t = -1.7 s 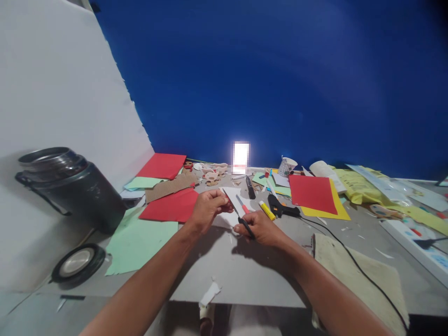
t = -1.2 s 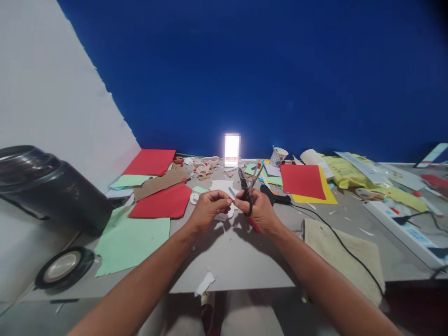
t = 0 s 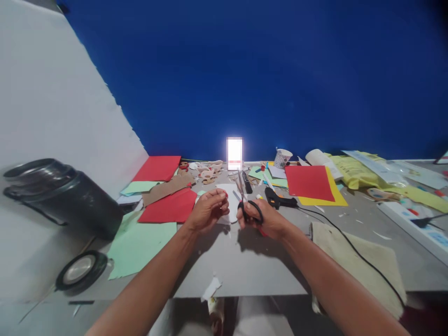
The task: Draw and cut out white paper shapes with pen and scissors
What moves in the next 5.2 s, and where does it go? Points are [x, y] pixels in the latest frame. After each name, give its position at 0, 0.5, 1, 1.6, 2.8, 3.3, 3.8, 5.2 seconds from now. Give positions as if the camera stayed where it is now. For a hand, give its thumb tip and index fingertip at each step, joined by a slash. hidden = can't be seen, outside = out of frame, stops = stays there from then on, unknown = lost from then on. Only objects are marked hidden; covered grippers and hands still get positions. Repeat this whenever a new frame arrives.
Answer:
black-handled scissors: [244, 203] [238, 215] [239, 216] stops
small red paper piece: [227, 197] [218, 193] [218, 193] [217, 192] stops
left hand: [229, 196]/[225, 199] [216, 188]/[214, 191] [216, 189]/[214, 191] [215, 190]/[212, 192] [214, 188]/[211, 192] [215, 189]/[211, 192] [215, 188]/[211, 191] [216, 192]/[212, 196]
right hand: [239, 207]/[240, 221] [236, 226]/[246, 238] [236, 227]/[245, 238] [237, 229]/[244, 238] [237, 231]/[247, 241] [237, 231]/[246, 240] [237, 232]/[248, 240] [241, 233]/[248, 242]

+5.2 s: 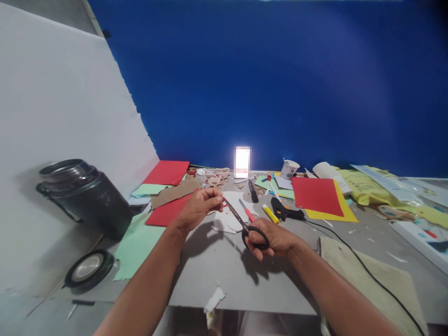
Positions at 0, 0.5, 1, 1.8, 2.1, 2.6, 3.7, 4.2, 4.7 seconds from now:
black-handled scissors: [246, 228] [246, 226] [246, 227] [245, 231] [245, 231] [254, 209] [263, 201] [254, 210] [254, 209]
small red paper piece: [223, 199] [225, 199] [225, 199] [223, 202] [224, 203] [229, 204] [231, 210] [245, 221] [246, 225]
left hand: [226, 198]/[221, 202] [229, 207]/[226, 208] [230, 201]/[223, 205] [226, 208]/[222, 211] [228, 210]/[223, 213] [232, 211]/[228, 212] [233, 213]/[230, 216] [246, 229]/[245, 237] [246, 231]/[246, 237]
right hand: [248, 242]/[254, 252] [248, 241]/[254, 251] [244, 241]/[253, 252] [247, 246]/[255, 256] [246, 247]/[252, 258] [247, 221]/[252, 230] [253, 209]/[256, 210] [245, 223]/[246, 217] [248, 224]/[247, 218]

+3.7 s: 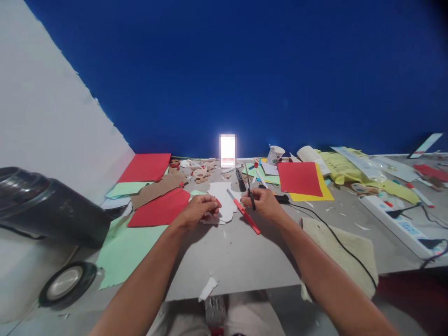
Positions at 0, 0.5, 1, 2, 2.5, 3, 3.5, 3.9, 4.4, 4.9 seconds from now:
black-handled scissors: [250, 191] [241, 201] [242, 201] [253, 190] [239, 209] [238, 212] [238, 213] [238, 213] [246, 194] [247, 195]
small red paper piece: [218, 203] [233, 213] [234, 216] [234, 207] [224, 199] [223, 200] [223, 201] [223, 201] [226, 201] [226, 204]
left hand: [221, 207]/[218, 210] [234, 222]/[234, 229] [234, 223]/[234, 229] [239, 215]/[232, 208] [229, 202]/[219, 196] [227, 201]/[214, 192] [225, 201]/[214, 193] [226, 203]/[215, 193] [228, 202]/[219, 194] [225, 204]/[224, 200]
right hand: [240, 200]/[243, 201] [233, 215]/[234, 208] [236, 216]/[235, 210] [242, 200]/[243, 200] [234, 221]/[243, 228] [234, 224]/[245, 232] [234, 225]/[244, 231] [234, 225]/[244, 233] [238, 204]/[244, 214] [243, 211]/[253, 208]

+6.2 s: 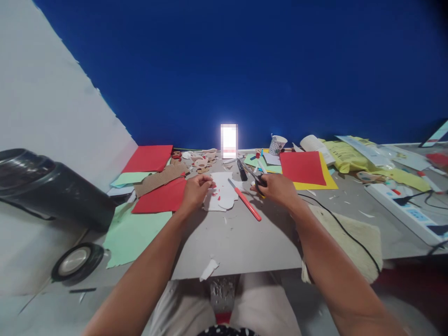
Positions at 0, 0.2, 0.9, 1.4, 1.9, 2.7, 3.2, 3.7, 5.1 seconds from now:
black-handled scissors: [257, 178] [258, 178] [257, 180] [231, 190] [231, 195] [299, 179] [307, 185] [303, 187] [303, 182]
small red paper piece: [212, 185] [215, 196] [215, 196] [215, 196] [215, 196] [215, 196] [215, 196] [214, 198] [216, 192]
left hand: [211, 182]/[211, 182] [208, 183]/[209, 183] [219, 194]/[220, 194] [236, 192]/[236, 190] [237, 195]/[238, 193] [207, 186]/[211, 184] [212, 200]/[212, 198] [212, 202]/[212, 200] [213, 196]/[216, 194]
right hand: [253, 186]/[263, 189] [254, 186]/[264, 188] [253, 187]/[263, 189] [235, 199]/[237, 197] [240, 204]/[238, 201] [295, 176]/[302, 182] [306, 183]/[314, 182] [292, 170]/[294, 171] [238, 190]/[237, 194]

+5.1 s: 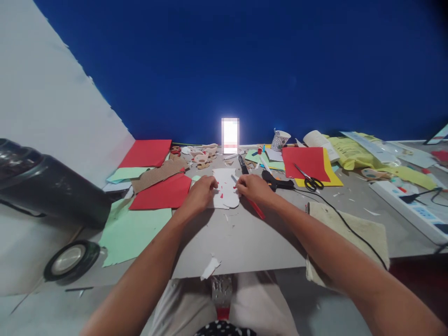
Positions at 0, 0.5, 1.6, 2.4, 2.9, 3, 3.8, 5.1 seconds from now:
left hand: [213, 192]/[216, 191] [218, 198]/[220, 198] [229, 188]/[220, 181] [224, 186]/[221, 183] [222, 187]/[219, 186] [218, 183]/[217, 182] [225, 182]/[223, 186] [225, 181]/[218, 182]
right hand: [239, 186]/[238, 191] [230, 182]/[229, 179] [224, 188]/[221, 181] [222, 186]/[223, 178] [224, 187]/[222, 179] [224, 186]/[223, 179] [224, 187]/[223, 177] [268, 185]/[275, 184]

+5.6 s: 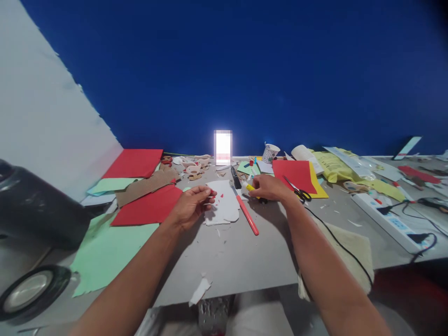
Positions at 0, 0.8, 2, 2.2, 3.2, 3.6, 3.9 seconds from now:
yellow glue stick: [253, 190] [227, 193] [226, 197] [226, 197] [252, 176] [261, 205] [259, 210]
left hand: [214, 191]/[210, 193] [217, 193]/[210, 197] [220, 196]/[213, 193] [220, 195]/[213, 192] [213, 190]/[205, 188] [218, 194]/[208, 190] [212, 189]/[203, 187]
right hand: [252, 196]/[255, 192] [222, 195]/[224, 198] [223, 201]/[225, 204] [222, 202]/[225, 203] [248, 177]/[249, 179] [264, 207]/[265, 206] [259, 214]/[260, 210]

